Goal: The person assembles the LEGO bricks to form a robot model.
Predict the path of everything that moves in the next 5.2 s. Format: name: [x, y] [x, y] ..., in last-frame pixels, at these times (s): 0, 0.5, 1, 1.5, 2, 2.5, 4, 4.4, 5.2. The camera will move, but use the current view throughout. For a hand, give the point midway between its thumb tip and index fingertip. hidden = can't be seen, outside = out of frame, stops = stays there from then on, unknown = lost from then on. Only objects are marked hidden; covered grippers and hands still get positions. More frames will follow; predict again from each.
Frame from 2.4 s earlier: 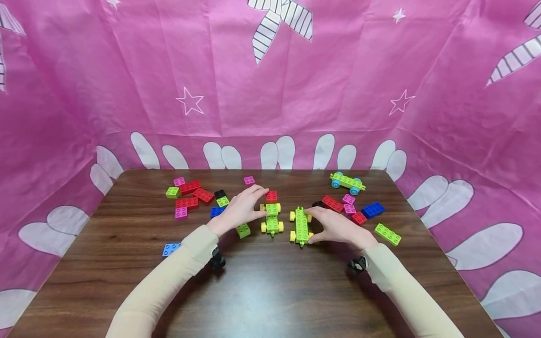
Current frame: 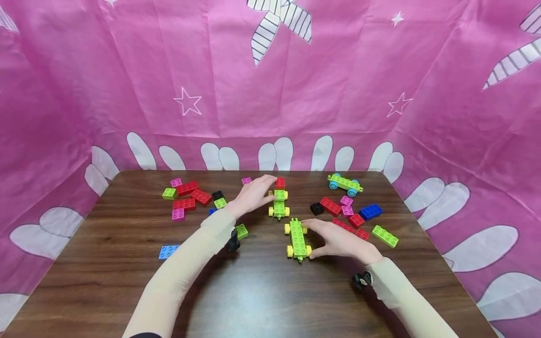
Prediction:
lime car base with yellow wheels: [298, 239] [297, 240] [297, 240] [294, 241] [291, 241] [289, 241] [282, 240] [277, 239] [274, 239]
small pink square brick: [246, 181] [246, 181] [247, 182] [249, 184] [248, 184] [246, 189] [246, 191] [247, 196] [258, 212]
left hand: [282, 189] [283, 187] [268, 187] [256, 187] [253, 191] [252, 190] [249, 192] [251, 196] [261, 214]
right hand: [310, 243] [308, 244] [308, 244] [306, 244] [302, 244] [300, 244] [293, 243] [289, 243] [286, 242]

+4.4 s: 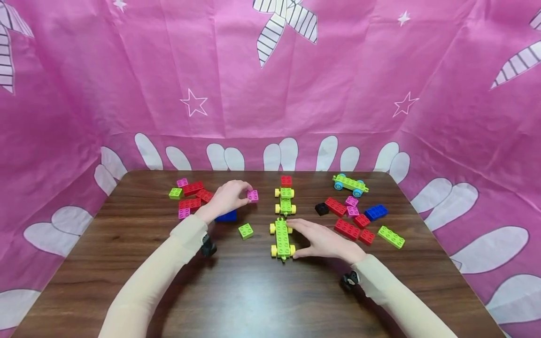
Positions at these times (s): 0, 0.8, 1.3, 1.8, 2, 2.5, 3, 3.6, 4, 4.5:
small pink square brick: [253, 196] [263, 212] [269, 217] [271, 220] [272, 221] [272, 222] [273, 223] stops
left hand: [256, 196] [266, 214] [272, 219] [275, 221] [276, 223] [276, 223] [278, 225] stops

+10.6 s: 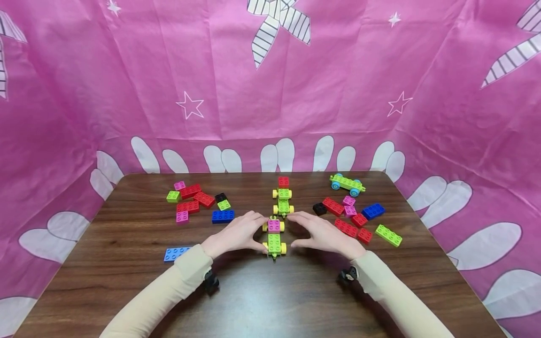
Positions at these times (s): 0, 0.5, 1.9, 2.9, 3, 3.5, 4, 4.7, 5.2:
long lime green brick: [389, 236] hidden [387, 234] [389, 235] [389, 234] [389, 234] [389, 232] [375, 213] [351, 209]
right hand: [295, 233] [340, 208] [393, 233] [399, 237] [398, 237] [398, 237] [398, 234] [384, 215] [360, 212]

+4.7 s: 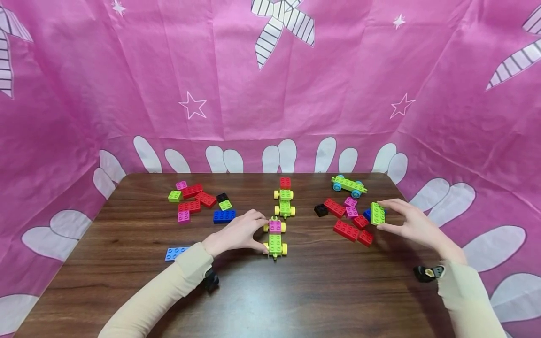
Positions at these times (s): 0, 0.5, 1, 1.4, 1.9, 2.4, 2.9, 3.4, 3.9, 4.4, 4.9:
long lime green brick: [377, 215] [354, 210] [327, 212] [311, 218] [298, 222] [288, 223] [283, 224] [281, 224] [278, 224] stops
right hand: [386, 217] [362, 213] [334, 216] [317, 221] [305, 226] [294, 228] [288, 228] [286, 229] [283, 228] stops

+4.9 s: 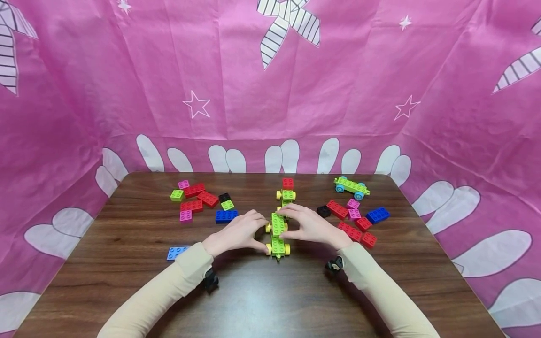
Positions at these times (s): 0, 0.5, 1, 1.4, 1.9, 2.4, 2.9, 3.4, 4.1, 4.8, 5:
right hand: [282, 228] [282, 228] [281, 229] [281, 229] [283, 228] [283, 228] [283, 228] [286, 228] [312, 224] [354, 224] [365, 229]

